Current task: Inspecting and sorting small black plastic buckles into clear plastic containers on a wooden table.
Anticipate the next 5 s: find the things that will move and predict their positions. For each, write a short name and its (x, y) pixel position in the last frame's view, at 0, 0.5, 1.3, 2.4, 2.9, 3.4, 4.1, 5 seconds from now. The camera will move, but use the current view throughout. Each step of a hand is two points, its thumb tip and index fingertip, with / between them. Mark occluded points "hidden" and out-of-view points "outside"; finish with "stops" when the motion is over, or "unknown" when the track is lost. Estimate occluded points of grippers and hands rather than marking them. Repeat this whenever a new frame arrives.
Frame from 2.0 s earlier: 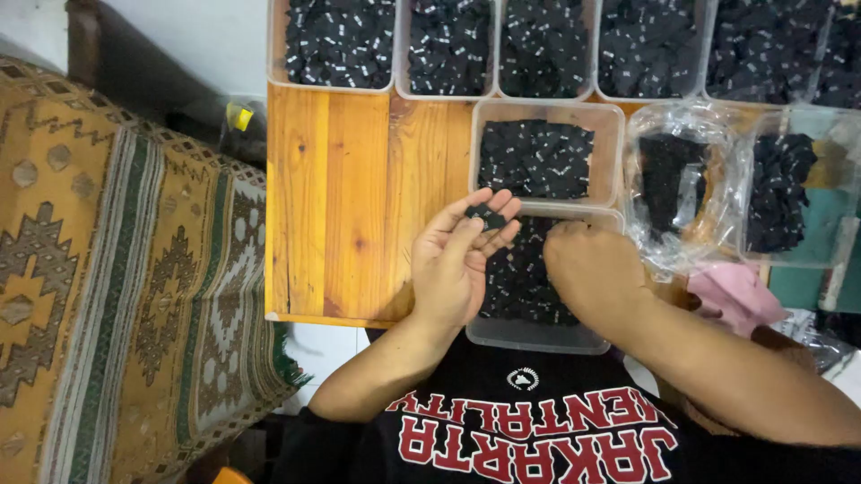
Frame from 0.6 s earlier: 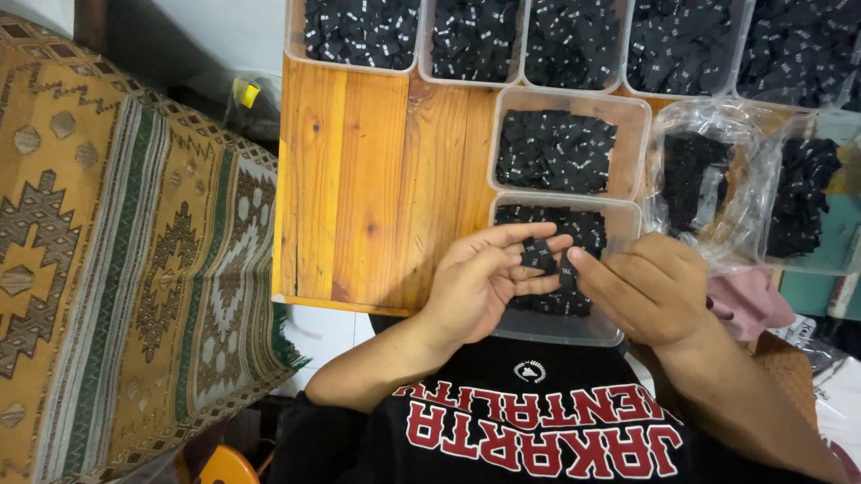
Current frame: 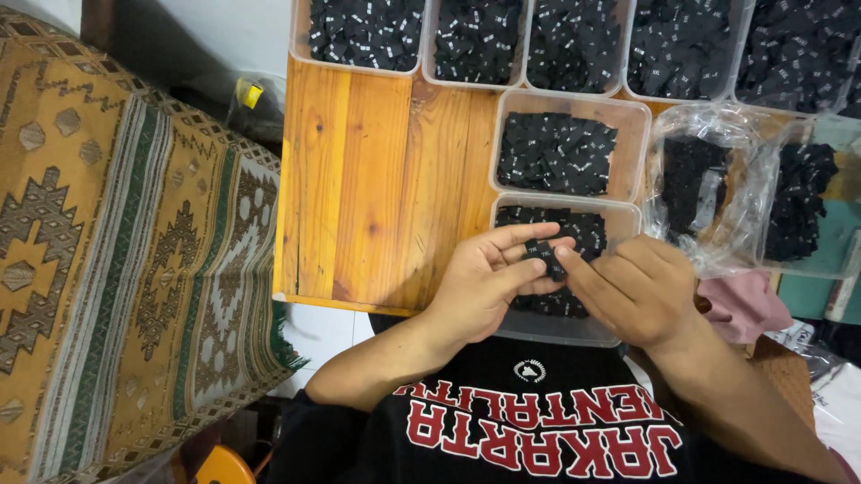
bunch of small black pieces: (543, 258) (538, 248) (497, 202) (494, 206) (492, 213) (505, 219) (534, 236) (533, 244)
left hand: (544, 267)/(556, 226) (520, 242)/(549, 222) (487, 209)/(500, 181) (492, 210)/(495, 183) (475, 215)/(497, 187) (481, 221)/(513, 197) (529, 240)/(543, 214) (504, 237)/(546, 221)
right hand: (573, 258)/(563, 253) (631, 240)/(607, 232) (624, 230)/(623, 216) (542, 234)/(550, 233) (535, 237)/(538, 229) (557, 268)/(562, 261) (572, 261)/(566, 212) (574, 258)/(564, 217)

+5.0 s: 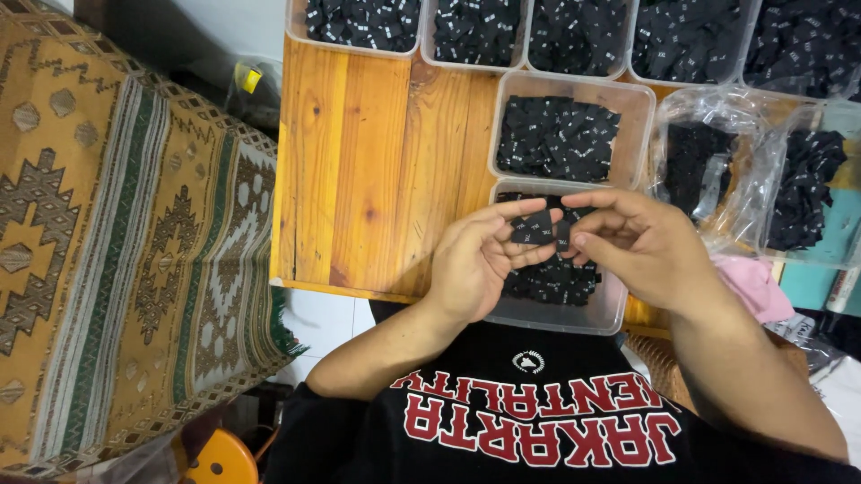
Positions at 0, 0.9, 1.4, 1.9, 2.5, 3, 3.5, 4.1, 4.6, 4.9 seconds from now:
bunch of small black pieces: (531, 229) (536, 232) (532, 222) (495, 195) (489, 198) (518, 218) (521, 220) (489, 184) stops
left hand: (501, 221)/(545, 205) (504, 220)/(549, 208) (499, 212)/(542, 200) (456, 195)/(499, 169) (452, 199)/(495, 171) (492, 215)/(524, 189) (503, 217)/(528, 196) (466, 189)/(491, 159) stops
right hand: (572, 243)/(563, 201) (572, 245)/(565, 204) (541, 231)/(547, 184) (537, 222)/(542, 227) (539, 236)/(538, 225) (544, 223)/(543, 214) (576, 203)/(574, 197) (524, 238)/(526, 231) (524, 244)/(522, 242) (522, 247)/(521, 243)

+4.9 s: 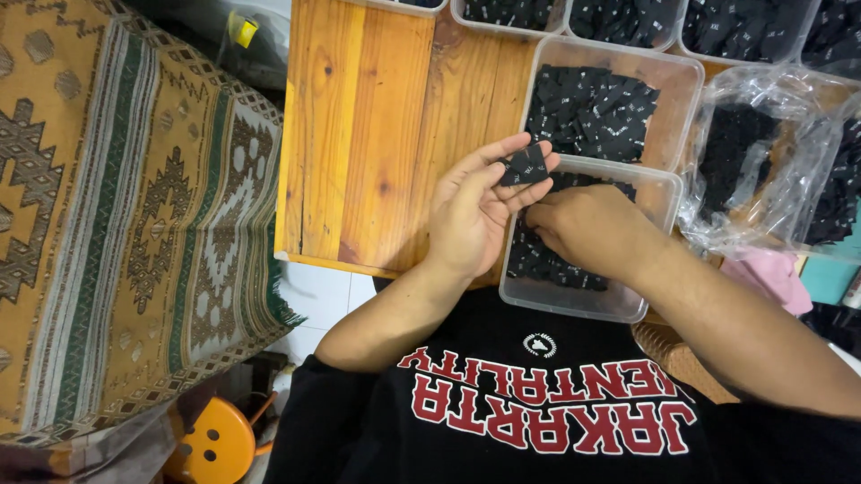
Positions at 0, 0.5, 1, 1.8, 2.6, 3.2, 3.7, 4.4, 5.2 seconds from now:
bunch of small black pieces: (522, 167) (528, 182) (542, 210) (502, 168) (515, 182) (547, 204) (527, 182) (533, 185) (519, 181)
left hand: (500, 169)/(527, 138) (508, 184)/(537, 158) (528, 204)/(556, 184) (481, 174)/(504, 140) (497, 185)/(522, 152) (560, 219)/(562, 176) (526, 182)/(533, 150) (520, 185)/(537, 154) (504, 182)/(524, 156)
right hand: (543, 231)/(542, 226) (570, 229)/(560, 224) (563, 211)/(558, 205) (549, 226)/(546, 209) (578, 212)/(567, 207) (577, 218)/(583, 213) (568, 221)/(559, 215) (538, 232)/(539, 225) (572, 260)/(562, 225)

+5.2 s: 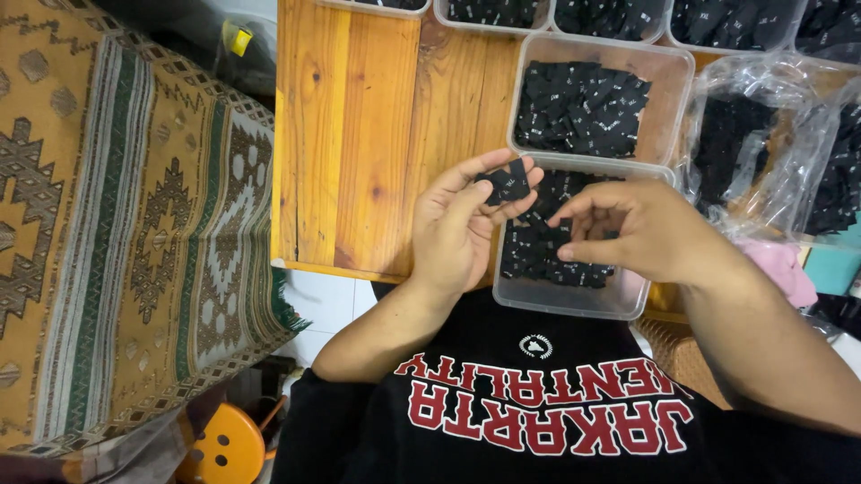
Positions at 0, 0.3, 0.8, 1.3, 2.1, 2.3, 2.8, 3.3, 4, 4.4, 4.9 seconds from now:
bunch of small black pieces: (504, 183) (520, 193) (538, 211) (540, 215) (539, 217) (542, 216) (543, 217) (535, 197) (518, 191) stops
left hand: (489, 184)/(508, 157) (499, 194)/(525, 168) (523, 209)/(537, 167) (526, 217)/(544, 172) (519, 218)/(548, 173) (518, 216)/(550, 175) (518, 210)/(549, 174) (511, 198)/(541, 164) (496, 196)/(520, 168) stops
right hand: (563, 259)/(552, 224) (571, 232)/(561, 224) (572, 220)/(551, 198) (569, 213)/(550, 194) (568, 221)/(549, 202) (591, 228)/(575, 209) (569, 222)/(556, 199) (619, 185)/(623, 167) (565, 249)/(571, 245) (586, 224)/(540, 203) (573, 238)/(581, 231)

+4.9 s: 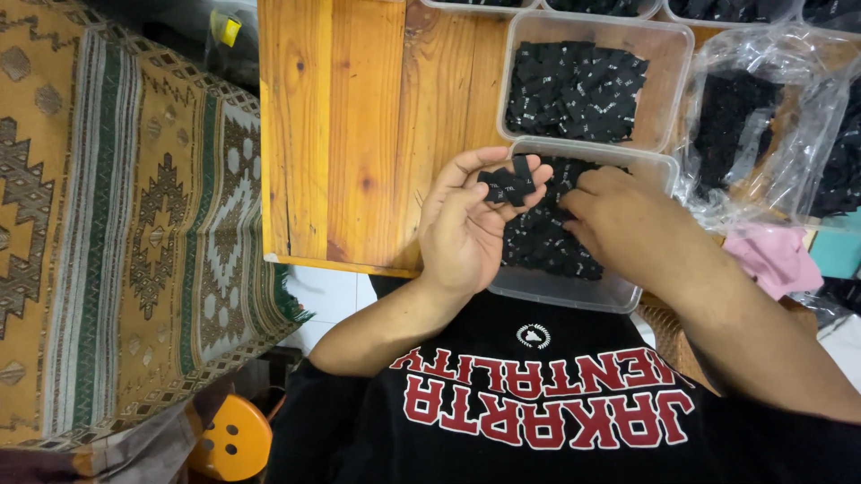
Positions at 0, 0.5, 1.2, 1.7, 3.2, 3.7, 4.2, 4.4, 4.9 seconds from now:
bunch of small black pieces: (507, 183) (506, 185) (507, 186) (507, 185) (542, 167) hidden hidden hidden hidden
left hand: (484, 189)/(506, 159) (481, 191)/(503, 160) (482, 190)/(501, 155) (481, 190)/(500, 154) (529, 177)/(541, 130) (602, 86)/(635, 19) (525, 151)/(521, 110) (536, 154)/(524, 96) (494, 99)/(493, 63)
right hand: (569, 228)/(578, 221) (564, 263)/(569, 240) (551, 202)/(559, 205) (558, 205)/(569, 209) (640, 179)/(659, 191) (627, 229)/(636, 237) (608, 223)/(614, 226) (599, 225)/(606, 228) (599, 219)/(598, 207)

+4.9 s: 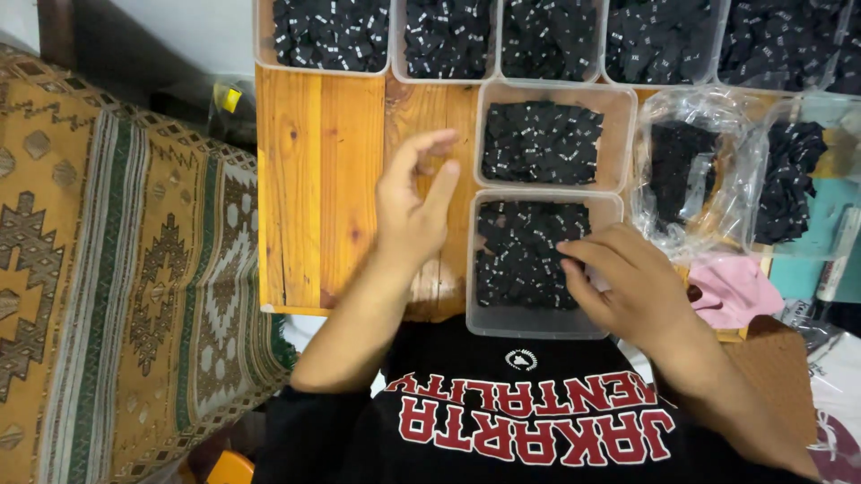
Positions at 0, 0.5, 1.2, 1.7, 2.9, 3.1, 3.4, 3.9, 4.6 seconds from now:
left hand: (459, 162)/(456, 133) (438, 121)/(447, 115) (432, 124)/(434, 127) (418, 127)/(424, 134) (440, 113)/(447, 116) (451, 118)/(455, 128) (458, 124)/(458, 141) (464, 135)/(463, 152) (470, 136)/(465, 152)
right hand: (563, 260)/(561, 249) (530, 297)/(522, 257) (655, 314)/(662, 299) (628, 321)/(629, 299) (657, 265)/(622, 261) (658, 258)/(628, 256) (669, 270)/(634, 251) (667, 283)/(634, 263) (659, 279)/(659, 269)

